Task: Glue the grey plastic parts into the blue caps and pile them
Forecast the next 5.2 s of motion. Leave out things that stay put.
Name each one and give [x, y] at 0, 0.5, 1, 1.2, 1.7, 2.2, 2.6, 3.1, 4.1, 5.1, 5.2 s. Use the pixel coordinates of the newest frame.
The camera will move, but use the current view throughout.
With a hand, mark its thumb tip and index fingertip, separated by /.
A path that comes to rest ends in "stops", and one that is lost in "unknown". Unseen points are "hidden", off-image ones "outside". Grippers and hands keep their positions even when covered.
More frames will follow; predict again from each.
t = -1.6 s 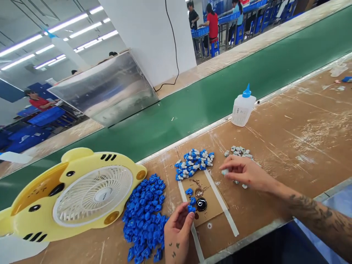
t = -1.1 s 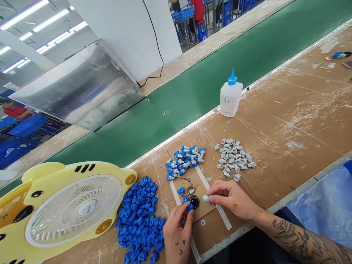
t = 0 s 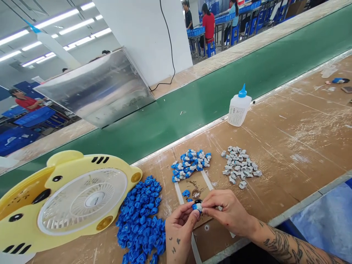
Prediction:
blue plastic cap: [195, 208] [173, 188] hidden hidden hidden hidden hidden hidden hidden hidden hidden
small grey plastic part: [199, 208] [177, 188] hidden hidden hidden hidden hidden hidden hidden hidden hidden
blue plastic cap: hidden hidden [171, 228] [175, 225] [185, 217] [197, 212] [198, 210] [198, 211] [174, 189] hidden hidden
small grey plastic part: hidden [243, 186] [238, 199] [230, 201] [218, 204] [216, 201] [216, 201] [202, 207] [178, 187] hidden hidden
blue plastic cap: hidden hidden hidden hidden hidden hidden hidden hidden hidden [162, 216] [172, 219]
left hand: [198, 208]/[196, 204] [175, 189]/[174, 187] [167, 214]/[170, 206] [168, 231]/[178, 225] [185, 219]/[183, 209] [198, 214]/[199, 209] [200, 212]/[200, 207] [197, 212]/[193, 207] [177, 188]/[175, 187] [164, 225]/[175, 218] [167, 221]/[175, 213]
right hand: [199, 209]/[197, 214] [241, 186]/[235, 189] [238, 197]/[232, 200] [231, 201]/[224, 202] [221, 204]/[216, 206] [218, 202]/[214, 204] [219, 201]/[214, 203] [204, 207]/[199, 211] [232, 182]/[228, 185] [220, 196]/[218, 199] [219, 194]/[216, 196]

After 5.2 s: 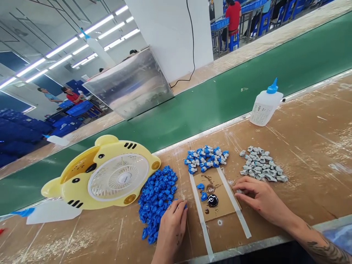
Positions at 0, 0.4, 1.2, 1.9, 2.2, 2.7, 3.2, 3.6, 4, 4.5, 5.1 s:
blue plastic cap: [185, 207] [188, 200] [208, 204] [209, 201] [211, 201] [210, 201] [192, 167] hidden hidden hidden hidden
small grey plastic part: hidden hidden [236, 190] [228, 194] [218, 198] [214, 203] [195, 168] hidden hidden hidden hidden
blue plastic cap: hidden hidden hidden hidden hidden hidden hidden hidden hidden [178, 195] [198, 209]
small grey plastic part: hidden hidden hidden hidden hidden hidden hidden hidden hidden [239, 183] [232, 198]
left hand: [181, 208]/[189, 202] [189, 203]/[185, 193] [209, 207]/[207, 202] [211, 204]/[205, 199] [212, 202]/[205, 198] [212, 202]/[207, 197] [193, 168]/[193, 166] [181, 192]/[185, 187] [188, 206]/[193, 208] [176, 189]/[180, 188] [203, 210]/[198, 201]
right hand: [235, 192]/[231, 193] [241, 191]/[231, 192] [237, 191]/[238, 199] [231, 194]/[230, 201] [220, 199]/[214, 196] [216, 202]/[210, 205] [241, 174]/[238, 176] [246, 170]/[245, 179] [241, 175]/[240, 180] [239, 185]/[234, 186] [228, 199]/[228, 199]

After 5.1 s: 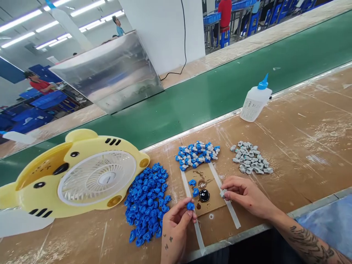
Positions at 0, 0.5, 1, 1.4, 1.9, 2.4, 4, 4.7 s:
blue plastic cap: [190, 207] [196, 205] [202, 199] [202, 200] [202, 198] [201, 200] hidden hidden
small grey plastic part: [223, 193] [225, 197] [224, 195] [223, 195] [214, 194] [206, 200] hidden hidden
blue plastic cap: hidden hidden hidden hidden hidden hidden [180, 222] [197, 200]
small grey plastic part: hidden hidden hidden hidden hidden hidden [229, 184] [221, 192]
left hand: [195, 208]/[189, 198] [197, 207]/[191, 199] [202, 200]/[201, 195] [204, 201]/[204, 196] [203, 199]/[197, 194] [205, 202]/[200, 195] [178, 224]/[179, 215] [199, 202]/[195, 197]
right hand: [220, 194]/[219, 194] [223, 197]/[223, 200] [225, 195]/[219, 196] [224, 195]/[219, 196] [216, 195]/[210, 198] [208, 200]/[203, 205] [230, 185]/[219, 184] [222, 193]/[218, 195]

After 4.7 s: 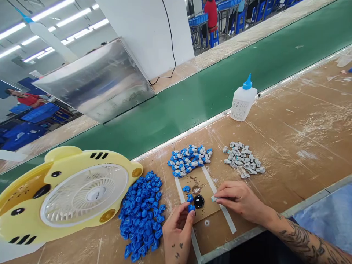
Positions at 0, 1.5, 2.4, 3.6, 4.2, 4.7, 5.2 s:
blue plastic cap: [191, 208] [190, 198] hidden hidden hidden hidden hidden
small grey plastic part: [214, 198] [195, 198] hidden hidden hidden hidden hidden
blue plastic cap: hidden hidden hidden [175, 211] [195, 206] [194, 204] [196, 206]
small grey plastic part: hidden hidden [232, 188] [217, 192] [217, 191] [215, 194] [201, 207]
left hand: [193, 210]/[190, 204] [191, 201]/[189, 196] [155, 232]/[162, 224] [173, 212]/[177, 203] [194, 208]/[196, 202] [195, 206]/[193, 201] [198, 209]/[195, 203]
right hand: [214, 199]/[211, 201] [205, 201]/[197, 199] [233, 188]/[228, 191] [222, 193]/[213, 197] [220, 190]/[214, 194] [217, 195]/[212, 198] [203, 206]/[197, 209]

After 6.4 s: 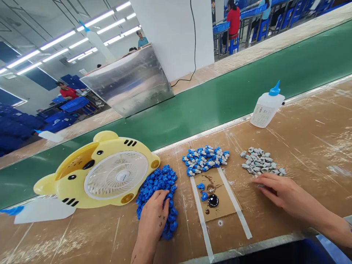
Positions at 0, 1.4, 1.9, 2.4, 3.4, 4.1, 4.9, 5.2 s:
blue plastic cap: hidden [201, 208] [209, 204] [209, 203] [208, 195] hidden hidden hidden
small grey plastic part: [260, 186] [239, 193] [238, 195] [236, 197] [212, 195] hidden hidden hidden
left hand: [165, 198]/[171, 194] [200, 209]/[197, 208] [209, 206]/[210, 201] [211, 204]/[207, 201] [211, 197]/[208, 192] [195, 199]/[185, 186] [204, 216]/[191, 200] [219, 217]/[205, 202]
right hand: [258, 184]/[250, 186] [240, 192]/[237, 196] [240, 194]/[236, 199] [238, 198]/[232, 202] [213, 195]/[210, 198] [251, 171]/[253, 199] [239, 203]/[232, 210] [215, 196]/[207, 208]

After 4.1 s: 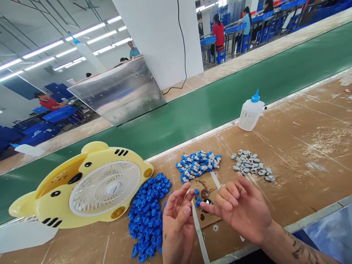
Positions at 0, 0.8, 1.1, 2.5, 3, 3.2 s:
left hand: [188, 205]/[179, 193] [198, 222]/[184, 206] [211, 220]/[198, 206] [203, 234]/[186, 218] [204, 237]/[182, 221] [202, 238]/[180, 226]
right hand: [238, 173]/[241, 200] [228, 204]/[223, 211] [207, 199]/[200, 213] unknown

